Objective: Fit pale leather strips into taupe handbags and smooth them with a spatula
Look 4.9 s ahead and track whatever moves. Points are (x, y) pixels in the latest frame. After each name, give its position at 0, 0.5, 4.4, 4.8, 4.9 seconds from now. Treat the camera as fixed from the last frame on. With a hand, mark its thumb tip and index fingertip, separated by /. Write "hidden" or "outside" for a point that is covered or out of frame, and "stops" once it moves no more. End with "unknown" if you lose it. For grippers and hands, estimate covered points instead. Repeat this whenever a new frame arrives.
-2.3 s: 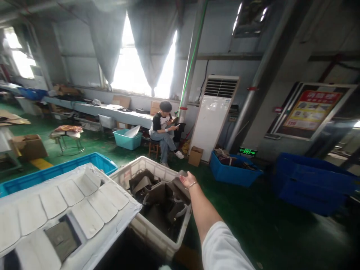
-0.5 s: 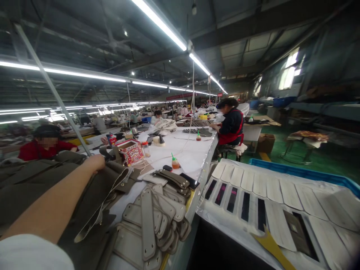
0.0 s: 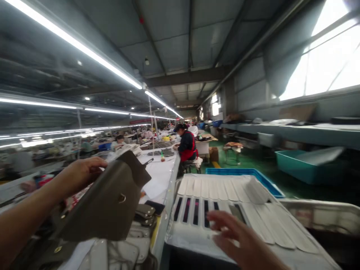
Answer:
taupe handbag shell with metal clasp: (107, 202) (237, 258) hidden hidden hidden
left hand: (107, 175)/(110, 170) (244, 201)/(251, 202) (250, 258)/outside (236, 237)/(234, 229) (233, 227)/(230, 224)

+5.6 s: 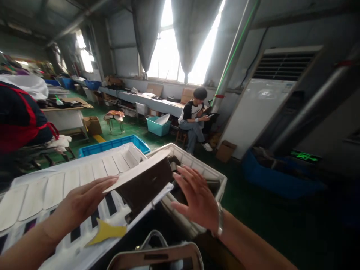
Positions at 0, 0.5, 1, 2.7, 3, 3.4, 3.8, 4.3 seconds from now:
taupe handbag shell with metal clasp: (156, 259) (156, 259) (156, 259) (156, 259) outside outside outside outside
pale leather strip with taupe divider: (142, 174) (157, 266) outside outside outside outside outside outside
left hand: (104, 197)/(116, 183) outside/(125, 225) unknown
right hand: (176, 203)/(176, 177) (174, 252)/(171, 218) outside/(169, 234) outside/(164, 248) outside/(148, 261) outside/(149, 269) outside/(146, 260) outside/(149, 254)

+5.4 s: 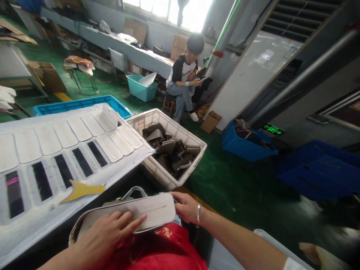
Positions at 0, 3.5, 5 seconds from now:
taupe handbag shell with metal clasp: (121, 221) (130, 222) (130, 220)
left hand: (121, 236)/(143, 219) (78, 215)/(85, 232) (73, 214)/(75, 237)
right hand: (174, 208)/(163, 198) (168, 202)/(170, 216) (169, 206)/(173, 215)

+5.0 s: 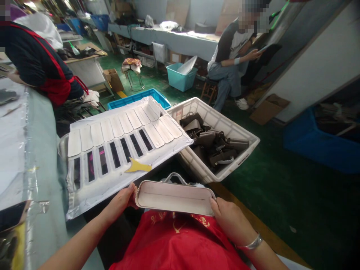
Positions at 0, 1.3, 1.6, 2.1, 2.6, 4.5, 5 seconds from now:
left hand: (137, 183)/(138, 200) (145, 189)/(141, 198) (142, 188)/(140, 198) unknown
right hand: (212, 200)/(214, 210) (214, 201)/(215, 211) (214, 201)/(215, 210) (212, 197)/(216, 212) (215, 201)/(216, 210) (211, 199)/(216, 204) (204, 190)/(205, 194)

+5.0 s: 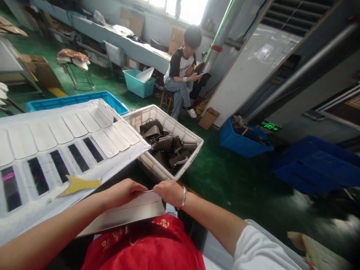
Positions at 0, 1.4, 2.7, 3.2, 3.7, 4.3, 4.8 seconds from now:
taupe handbag shell with metal clasp: (124, 214) (122, 212) (117, 219) (117, 220) (117, 216) (118, 214) (119, 211)
pale leather strip with taupe divider: (124, 212) (123, 213) (117, 216) (117, 218) (117, 214) (118, 212) (119, 210)
left hand: (143, 195)/(150, 196) (113, 206)/(133, 195) (134, 225)/(140, 212) (142, 228)/(143, 228) (141, 219)/(144, 220) (143, 212)/(142, 217) (132, 213)/(131, 209)
right hand: (155, 190)/(157, 193) (137, 195)/(135, 193) (155, 216)/(155, 204) (159, 219)/(157, 219) (158, 215)/(157, 216) (152, 210)/(150, 224) unknown

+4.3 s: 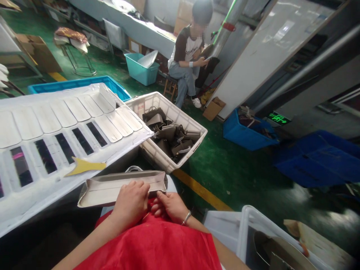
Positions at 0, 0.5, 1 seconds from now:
left hand: (148, 190)/(146, 195) (137, 191)/(136, 188) (127, 190)/(125, 197)

